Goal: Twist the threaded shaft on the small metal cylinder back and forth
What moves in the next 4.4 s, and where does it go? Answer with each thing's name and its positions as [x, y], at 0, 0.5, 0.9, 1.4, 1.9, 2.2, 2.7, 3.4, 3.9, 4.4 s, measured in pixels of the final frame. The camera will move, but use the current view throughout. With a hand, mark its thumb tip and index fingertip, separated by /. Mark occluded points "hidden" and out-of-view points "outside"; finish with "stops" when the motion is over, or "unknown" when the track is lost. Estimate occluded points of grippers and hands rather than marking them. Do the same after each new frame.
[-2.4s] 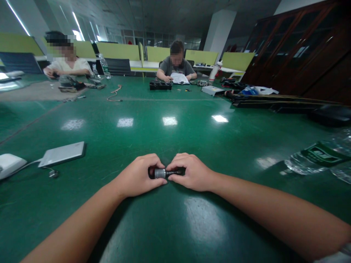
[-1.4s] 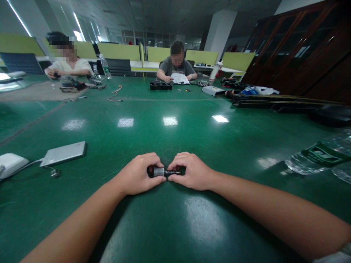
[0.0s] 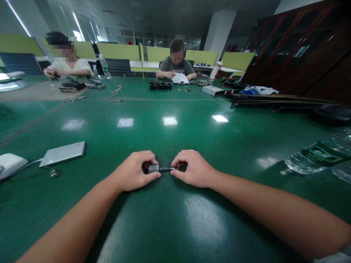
right hand: [173, 172]/[173, 170] [175, 170]/[175, 168] [175, 169]/[175, 168] [174, 169]/[174, 168] [171, 171]/[166, 165] [169, 173]/[164, 167] [168, 177]/[163, 172] [169, 178]/[166, 173] [169, 178]/[168, 173] [170, 177]/[170, 174]

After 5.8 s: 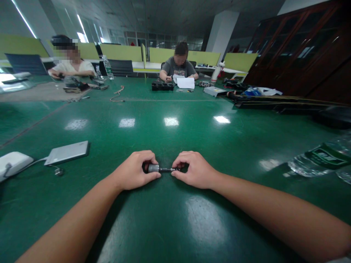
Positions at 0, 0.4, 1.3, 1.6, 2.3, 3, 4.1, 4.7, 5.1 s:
left hand: [159, 174]/[155, 170] [158, 173]/[154, 169] [157, 173]/[153, 168] [160, 176]/[157, 169] [163, 177]/[161, 173] [164, 178]/[161, 173] [162, 176]/[159, 171] [161, 174]/[157, 171] [160, 174]/[156, 170]
right hand: [173, 173]/[173, 171] [174, 172]/[174, 170] [175, 171]/[175, 169] [172, 173]/[170, 168] [169, 178]/[166, 173] [170, 178]/[166, 174] [172, 176]/[170, 173] stops

